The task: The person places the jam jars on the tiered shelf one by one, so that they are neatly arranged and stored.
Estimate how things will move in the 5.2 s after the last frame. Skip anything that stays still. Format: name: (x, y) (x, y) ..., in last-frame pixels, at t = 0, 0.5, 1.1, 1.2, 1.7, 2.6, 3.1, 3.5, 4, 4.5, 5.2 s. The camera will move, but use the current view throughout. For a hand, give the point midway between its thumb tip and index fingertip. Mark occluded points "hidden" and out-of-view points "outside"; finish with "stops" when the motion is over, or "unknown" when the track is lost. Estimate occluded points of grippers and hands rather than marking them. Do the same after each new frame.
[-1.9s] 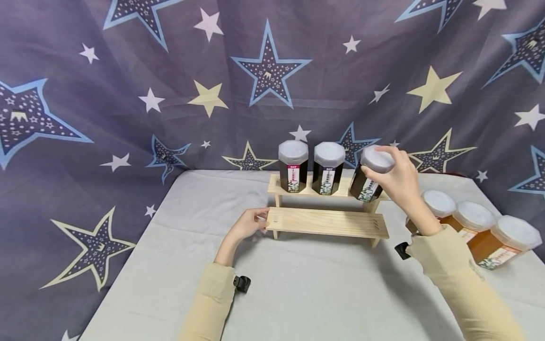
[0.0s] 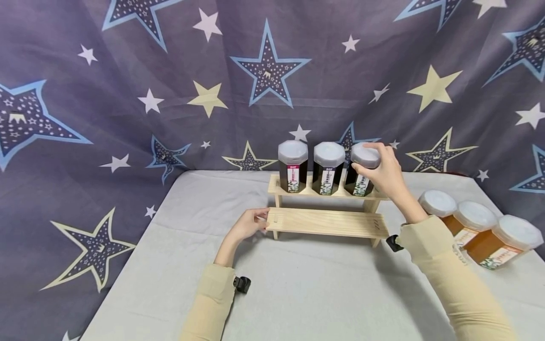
right hand: (353, 155) (354, 155) (362, 159) (365, 160) (378, 166) (424, 189) (451, 201) (470, 208) (485, 213) (490, 217) (495, 223)

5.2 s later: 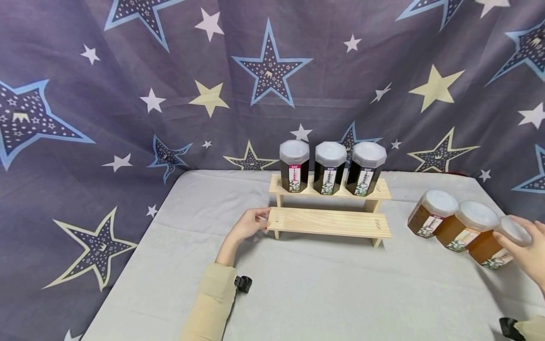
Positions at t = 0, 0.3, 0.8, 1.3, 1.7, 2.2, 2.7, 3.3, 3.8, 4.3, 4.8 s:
orange jam jar: (500, 243) (500, 244) (501, 242) (502, 242) (503, 242) (501, 247) (498, 253) (467, 242) (432, 231) (397, 220) (363, 214)
right hand: (497, 224) (498, 224) (498, 225) (496, 225) (497, 224) (498, 227) (492, 231) (459, 223) (422, 215) (386, 206) (351, 201)

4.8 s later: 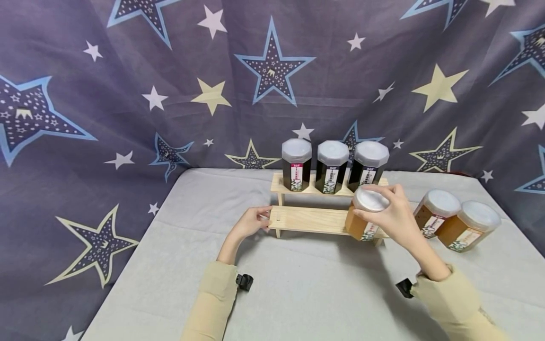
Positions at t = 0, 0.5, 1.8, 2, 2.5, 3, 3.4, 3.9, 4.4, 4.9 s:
orange jam jar: (366, 213) (343, 211) (298, 206) stops
right hand: (354, 200) (329, 197) (285, 194) (284, 194) (283, 192) (288, 195) (299, 197) (315, 197) (337, 198) (358, 199)

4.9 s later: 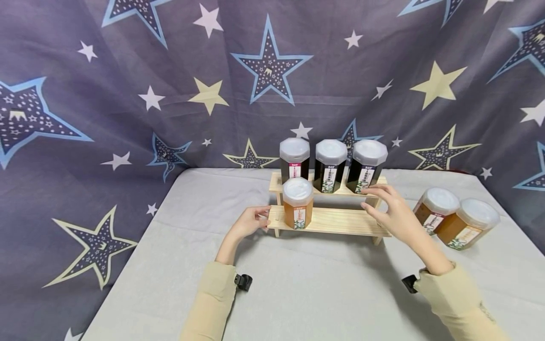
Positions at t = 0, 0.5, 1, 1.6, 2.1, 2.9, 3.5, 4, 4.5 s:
right hand: (356, 198) (383, 199) (414, 201) (452, 202) (465, 207) stops

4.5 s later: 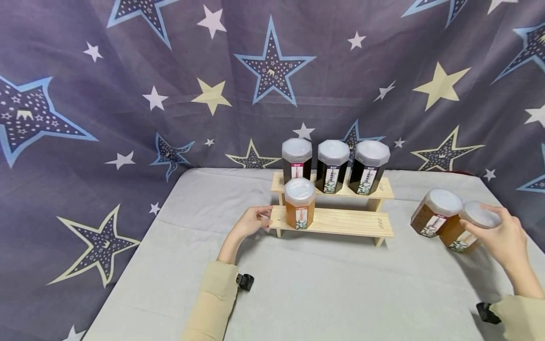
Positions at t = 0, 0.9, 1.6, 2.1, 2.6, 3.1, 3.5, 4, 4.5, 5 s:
golden yellow jam jar: (469, 227) (471, 232) (467, 229) (457, 226) (437, 221) (407, 214) (391, 210) (374, 208) (357, 207) (346, 206)
right hand: (468, 213) (467, 213) (464, 211) (454, 210) (432, 206) (403, 199) (387, 196) (368, 195) (349, 194) (337, 194)

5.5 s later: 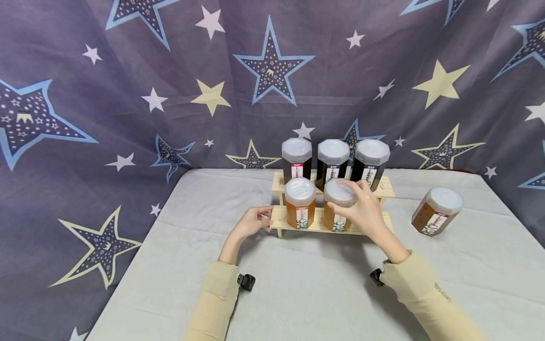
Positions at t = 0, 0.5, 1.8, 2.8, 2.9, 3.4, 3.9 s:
right hand: (328, 193) (324, 192) (329, 194) (358, 194) (363, 194) (385, 196) (405, 196)

